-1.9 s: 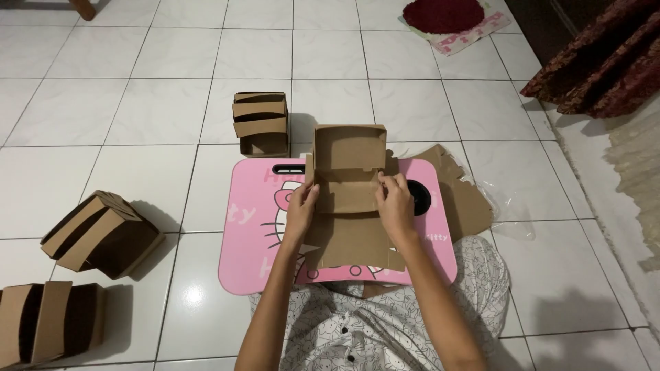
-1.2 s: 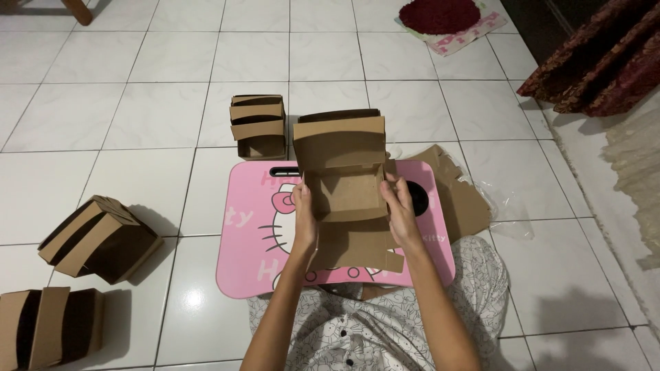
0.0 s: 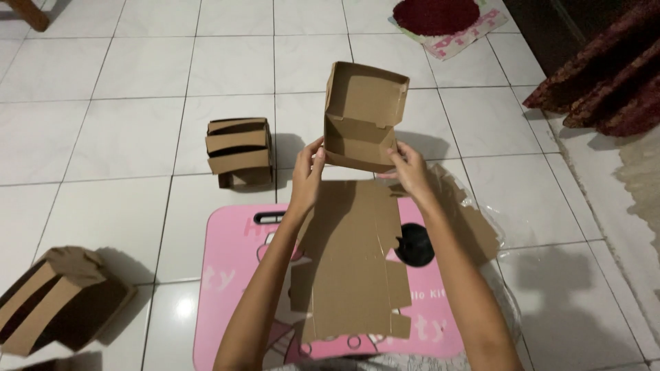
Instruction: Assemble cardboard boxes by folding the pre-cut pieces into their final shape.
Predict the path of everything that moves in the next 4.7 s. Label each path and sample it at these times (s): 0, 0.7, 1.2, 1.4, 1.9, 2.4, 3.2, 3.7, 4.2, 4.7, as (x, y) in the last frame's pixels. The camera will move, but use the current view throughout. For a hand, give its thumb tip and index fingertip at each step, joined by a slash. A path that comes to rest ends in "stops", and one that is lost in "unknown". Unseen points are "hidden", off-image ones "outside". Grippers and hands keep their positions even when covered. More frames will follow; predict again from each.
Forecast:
brown cardboard clamshell box: (364, 121) (333, 146) (330, 152) stops
pre-cut brown cardboard box blank: (351, 258) (351, 258) (351, 258) (351, 258) (343, 253) (344, 251) (344, 251) (345, 247) stops
left hand: (321, 148)/(322, 138) (312, 168)/(312, 163) (300, 148)/(299, 136) (303, 173)/(299, 159) (351, 346)/(340, 298) outside/(345, 320) outside/(362, 359) outside/(359, 355) (346, 368)/(351, 344) (348, 367)/(348, 339)
right hand: (386, 150)/(389, 141) (353, 153)/(356, 162) (367, 144)/(365, 139) (377, 165)/(371, 156) (353, 346)/(350, 293) (355, 366)/(352, 318) (364, 352)/(365, 325) (368, 347)/(368, 325) (416, 321)/(416, 304) (421, 300)/(417, 280)

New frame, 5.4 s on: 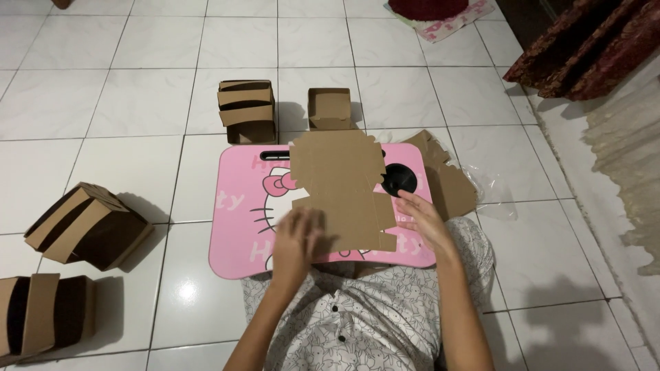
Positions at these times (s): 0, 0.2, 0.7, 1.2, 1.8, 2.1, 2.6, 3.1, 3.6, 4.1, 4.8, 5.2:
pre-cut brown cardboard box blank: (340, 192) (344, 184) (344, 183) (329, 176) (336, 182) (333, 180) (339, 183) (339, 182) (338, 182) (339, 182) (349, 195) (354, 199)
left hand: (320, 232)/(311, 212) (312, 220)/(293, 207) (300, 204)/(290, 201) (296, 201)/(288, 198) (332, 250)/(333, 221) (322, 229)/(329, 225) (327, 218)/(332, 216) (330, 217)/(330, 201) (334, 220)/(328, 197) (336, 221)/(330, 195) (320, 251)/(320, 211) (322, 236)/(314, 228)
right hand: (402, 202)/(401, 191) (402, 202)/(400, 192) (399, 203)/(397, 191) (350, 233)/(353, 203) (356, 232)/(349, 231) (357, 228)/(350, 227) (356, 223)/(356, 222) (349, 220)/(351, 211) (333, 228)/(346, 205) (369, 227)/(381, 202) (376, 248)/(379, 245) (382, 248)/(384, 236)

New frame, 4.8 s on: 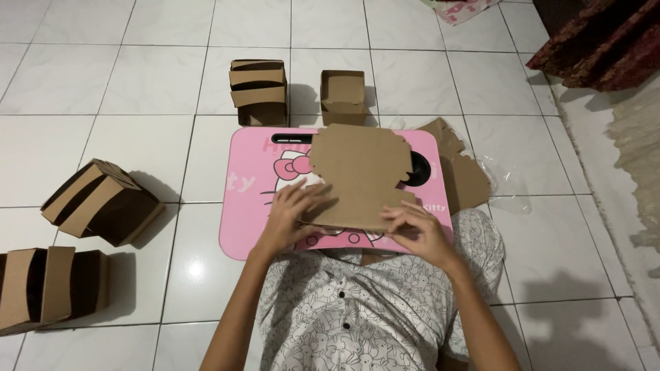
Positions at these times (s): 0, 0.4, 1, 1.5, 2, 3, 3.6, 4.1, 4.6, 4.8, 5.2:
pre-cut brown cardboard box blank: (360, 181) (364, 186) (372, 168) (366, 169) (364, 168) (365, 169) (359, 146) (353, 142) (359, 157) (361, 156) (354, 151)
left hand: (328, 237)/(330, 197) (331, 222)/(322, 214) (345, 176)/(324, 149) (342, 176)/(319, 144) (355, 194)/(345, 164) (355, 197)/(347, 169) (329, 173)/(333, 154) (343, 173)/(285, 144) (337, 211)/(342, 206) (338, 208)/(339, 205) (341, 188)/(336, 181)
right hand: (385, 237)/(389, 234) (391, 236)/(394, 224) (400, 178)/(411, 160) (388, 172)/(408, 156) (355, 197)/(375, 155) (398, 199)/(415, 178) (404, 174)/(434, 144) (416, 162)/(415, 168) (389, 216)/(385, 208) (384, 212)/(385, 205) (377, 191)/(376, 184)

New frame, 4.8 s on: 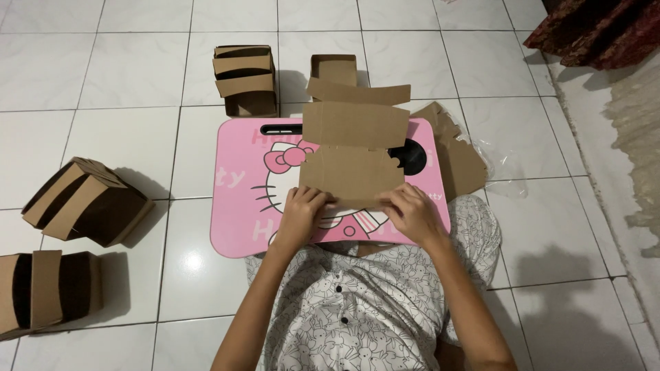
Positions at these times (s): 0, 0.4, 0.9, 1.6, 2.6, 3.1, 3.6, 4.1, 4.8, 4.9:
pre-cut brown cardboard box blank: (355, 148) (348, 144) (348, 144) (346, 147) (360, 170) (357, 161) (354, 163) stops
left hand: (332, 204)/(333, 200) (336, 182)/(330, 175) (345, 198)/(343, 180) (336, 203)/(329, 171) (326, 218)/(316, 201) (338, 172)/(311, 151) (352, 188)/(329, 151) (347, 200)/(333, 162) (341, 201)/(330, 168) (340, 201)/(330, 167)
right hand: (380, 206)/(381, 199) (373, 185)/(371, 178) (355, 196)/(374, 178) (383, 200)/(395, 172) (390, 218)/(393, 203) (387, 177)/(404, 156) (377, 174)/(395, 141) (348, 200)/(367, 156) (366, 203)/(378, 160) (376, 203)/(385, 159)

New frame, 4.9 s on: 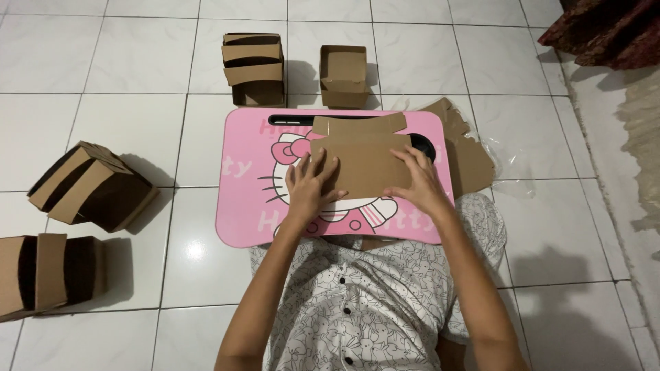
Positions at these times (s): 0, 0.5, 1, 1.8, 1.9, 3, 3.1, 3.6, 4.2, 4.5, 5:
left hand: (346, 193)/(337, 159) (345, 189)/(319, 148) (328, 157)/(321, 155) (346, 165)/(342, 159) (345, 164)/(341, 159) (345, 169)/(337, 164) (347, 169)/(340, 165) (347, 170)/(339, 165) (347, 168)/(339, 163) (344, 166)/(337, 163) (341, 159)/(338, 161)
right hand: (383, 197)/(393, 152) (363, 160)/(364, 133) (358, 150)/(363, 143) (355, 156)/(357, 145) (350, 155)/(354, 137) (418, 155)/(424, 157) (413, 157)/(423, 155) (399, 162)/(413, 149) (406, 159)/(407, 156) (410, 154)/(407, 152) (411, 155)/(406, 155)

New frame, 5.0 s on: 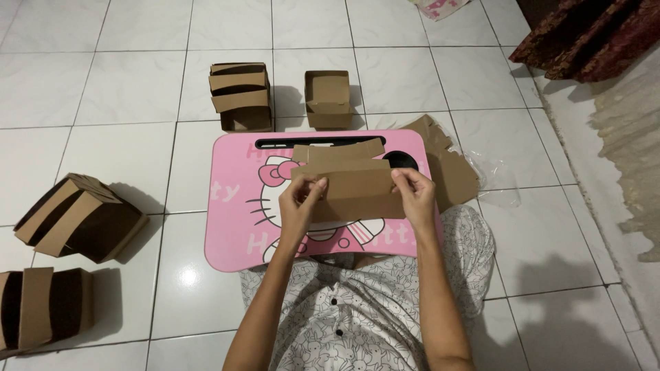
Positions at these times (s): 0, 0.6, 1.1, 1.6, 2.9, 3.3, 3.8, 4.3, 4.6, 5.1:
pre-cut brown cardboard box blank: (346, 184) (345, 180) (346, 178) (352, 175) (343, 174) (339, 170) (346, 173) (342, 177) (349, 173) (349, 173)
left hand: (325, 181)/(323, 183) (335, 191)/(323, 183) (327, 183)/(282, 158) (337, 199)/(301, 166) (309, 178)/(306, 173) (319, 176)/(319, 174) (327, 177)/(328, 177) (319, 174)/(318, 174) (333, 178)/(330, 181) (316, 172)/(324, 175)
right hand: (393, 173)/(389, 174) (383, 185)/(389, 180) (384, 182)/(391, 185) (390, 178)/(396, 182) (389, 184)/(389, 164) (384, 174)/(392, 153) (365, 175)/(394, 148) (374, 174)/(373, 160) (375, 176)/(379, 163) (385, 168)/(387, 163)

